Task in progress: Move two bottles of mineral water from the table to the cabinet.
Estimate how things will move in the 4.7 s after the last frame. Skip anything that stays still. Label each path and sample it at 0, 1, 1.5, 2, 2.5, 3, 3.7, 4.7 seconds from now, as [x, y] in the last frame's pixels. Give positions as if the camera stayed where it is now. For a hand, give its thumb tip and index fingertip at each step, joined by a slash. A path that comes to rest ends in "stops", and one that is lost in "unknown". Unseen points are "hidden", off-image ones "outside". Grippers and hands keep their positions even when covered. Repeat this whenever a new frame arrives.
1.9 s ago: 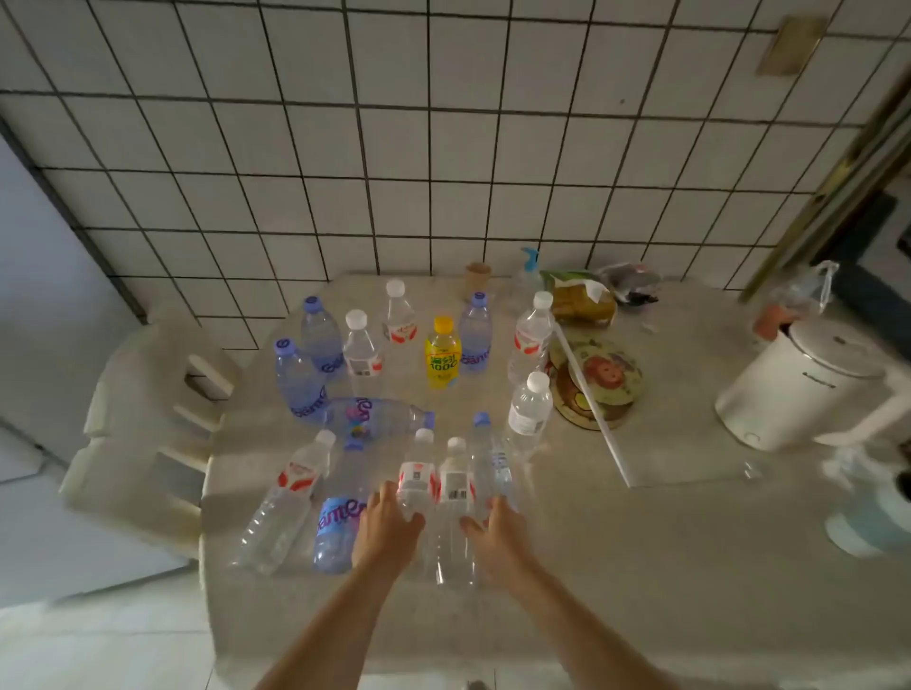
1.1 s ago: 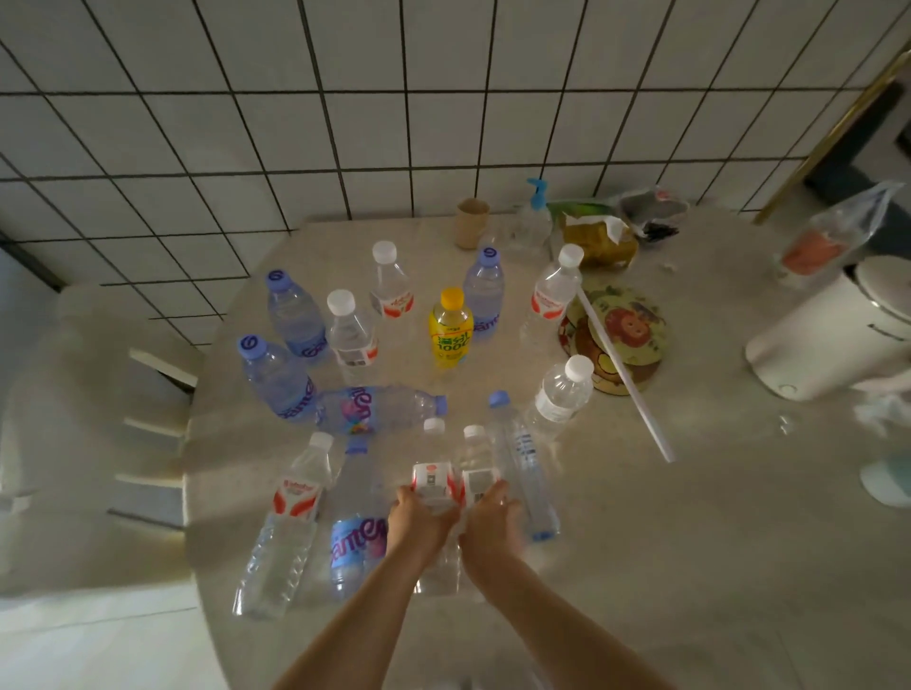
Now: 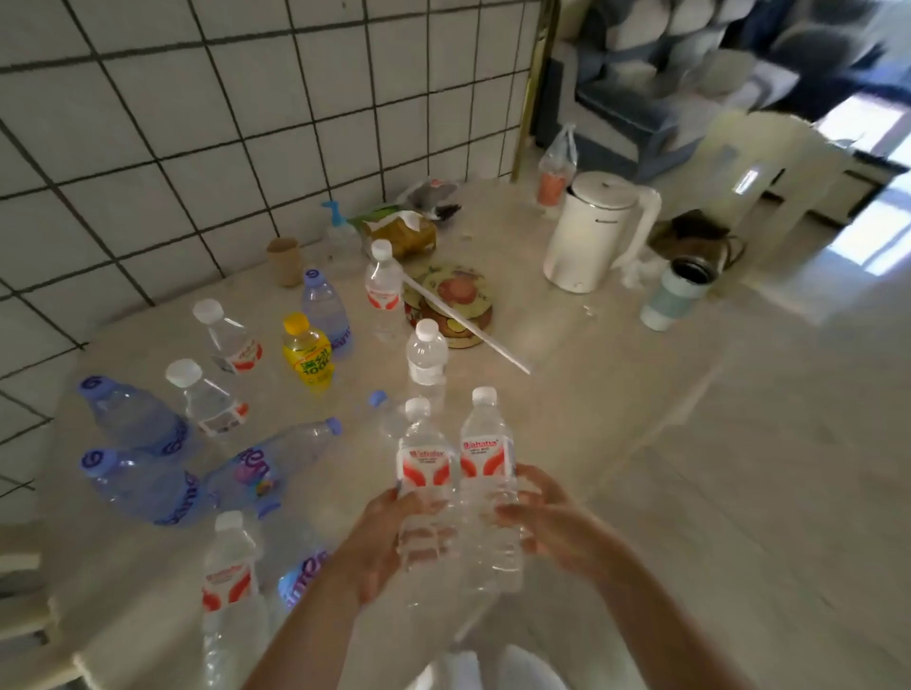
clear water bottle with red-and-white label: [427, 498] outside outside hidden hidden hidden hidden hidden
clear water bottle with red-and-white label: [490, 488] outside hidden hidden hidden hidden hidden hidden
left hand: [449, 509]/[450, 493] outside unknown
right hand: [487, 525]/[493, 478] outside unknown

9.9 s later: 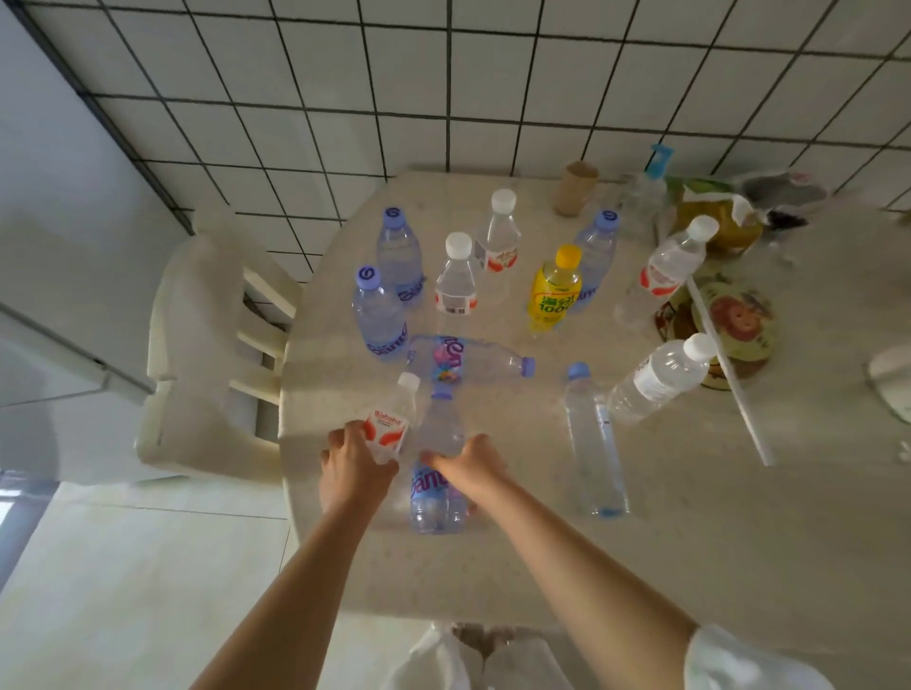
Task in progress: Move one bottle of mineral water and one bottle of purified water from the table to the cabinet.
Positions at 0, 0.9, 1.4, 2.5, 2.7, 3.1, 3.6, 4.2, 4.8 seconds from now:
clear water bottle with red-and-white label: [380, 441] [415, 489] [540, 476] outside outside hidden hidden hidden hidden
blue Ganten water bottle: [438, 467] [489, 489] [648, 526] outside hidden hidden hidden hidden hidden
left hand: [395, 462]/[364, 432] [443, 507]/[403, 479] [567, 513]/[529, 471] outside outside unknown
right hand: [409, 454]/[462, 448] [464, 494]/[503, 467] [623, 535]/[667, 498] outside unknown

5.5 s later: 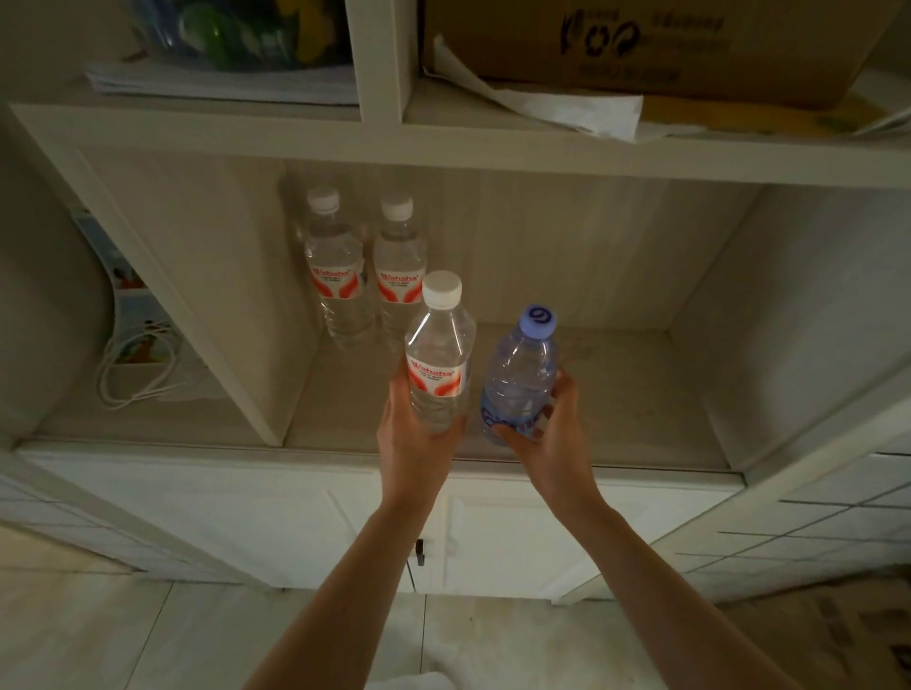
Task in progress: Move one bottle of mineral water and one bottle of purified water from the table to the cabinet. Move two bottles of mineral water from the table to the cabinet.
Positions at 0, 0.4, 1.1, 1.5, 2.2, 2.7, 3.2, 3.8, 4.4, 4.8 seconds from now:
clear water bottle with red-and-white label: [437, 367] [459, 316] [468, 281] [473, 280] [473, 280] hidden hidden hidden hidden hidden
blue Ganten water bottle: [520, 378] [528, 332] [532, 300] [531, 298] [531, 298] hidden hidden hidden hidden hidden
left hand: [475, 406]/[421, 358] [490, 363]/[433, 320] [490, 325]/[437, 285] [472, 357]/[437, 317] [338, 640]/[331, 627] outside unknown
right hand: [491, 427]/[535, 369] [503, 375]/[541, 330] [508, 346]/[542, 298] [512, 349]/[547, 333] [405, 548]/[391, 510] outside unknown

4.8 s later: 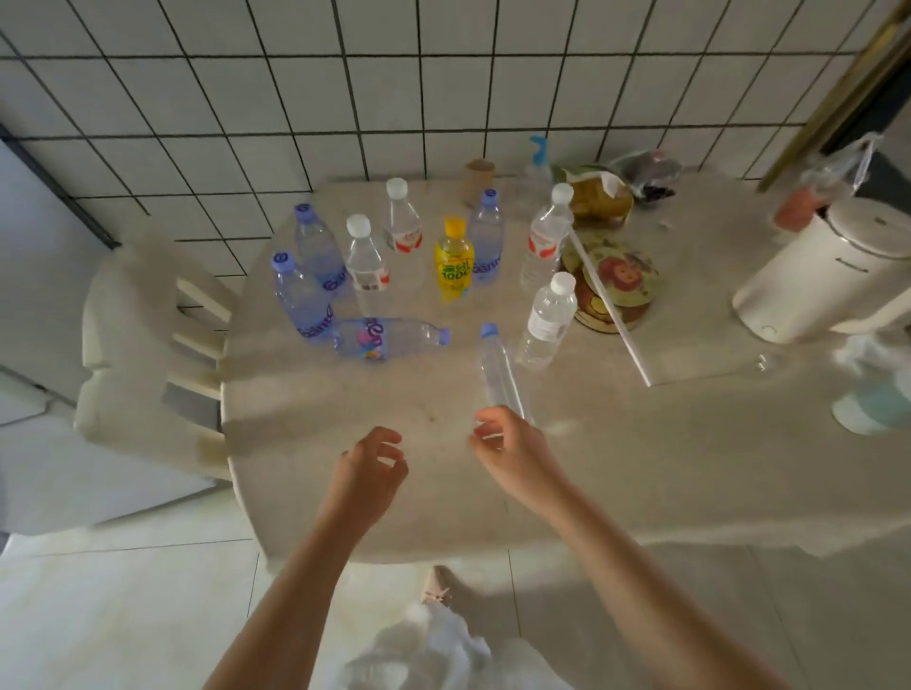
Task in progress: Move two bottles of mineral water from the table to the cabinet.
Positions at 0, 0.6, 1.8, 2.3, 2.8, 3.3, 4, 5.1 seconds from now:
blue Ganten water bottle: [303, 299] [303, 299] [322, 327] [338, 344] [485, 406] outside hidden hidden
blue Ganten water bottle: [387, 337] [387, 337] [413, 342] [449, 353] [567, 464] outside hidden hidden
left hand: [399, 465]/[402, 448] [329, 340]/[292, 327] [355, 344]/[317, 334] [368, 377]/[340, 357] [493, 453]/[472, 415] outside outside unknown
right hand: [470, 436]/[477, 419] [385, 317]/[393, 348] [400, 330]/[421, 340] [431, 362]/[460, 352] [533, 471]/[580, 452] outside unknown

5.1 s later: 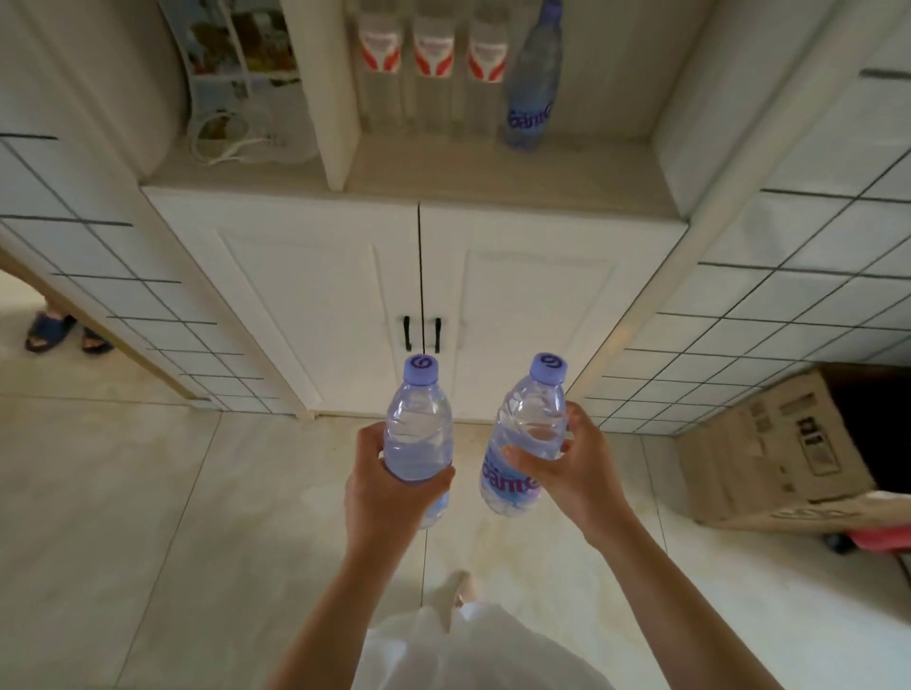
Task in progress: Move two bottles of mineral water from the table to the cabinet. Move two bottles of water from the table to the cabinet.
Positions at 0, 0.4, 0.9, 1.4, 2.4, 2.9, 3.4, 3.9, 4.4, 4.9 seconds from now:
blue Ganten water bottle: [419, 438] [452, 350] [481, 205] [483, 180] [579, 151] [568, 139] [571, 135] [588, 135] [588, 135] hidden
blue Ganten water bottle: [524, 435] [556, 300] [572, 139] [583, 98] [657, 81] [657, 80] [654, 67] [656, 47] hidden hidden
left hand: [453, 473]/[402, 437] [488, 347]/[450, 315] [515, 170]/[478, 141] [523, 146]/[488, 113] [620, 120]/[588, 87] [606, 116]/[571, 83] [597, 125]/[569, 102] [514, 152]/[515, 131] [386, 274]/[379, 253] [406, 595]/[393, 592]
right hand: [500, 448]/[530, 411] [534, 328]/[561, 302] [551, 160]/[579, 149] [559, 131]/[593, 105] [624, 127]/[659, 106] [625, 120]/[658, 106] [624, 121]/[649, 109] [558, 145]/[570, 124] [426, 209]/[413, 195] [378, 483]/[345, 481]

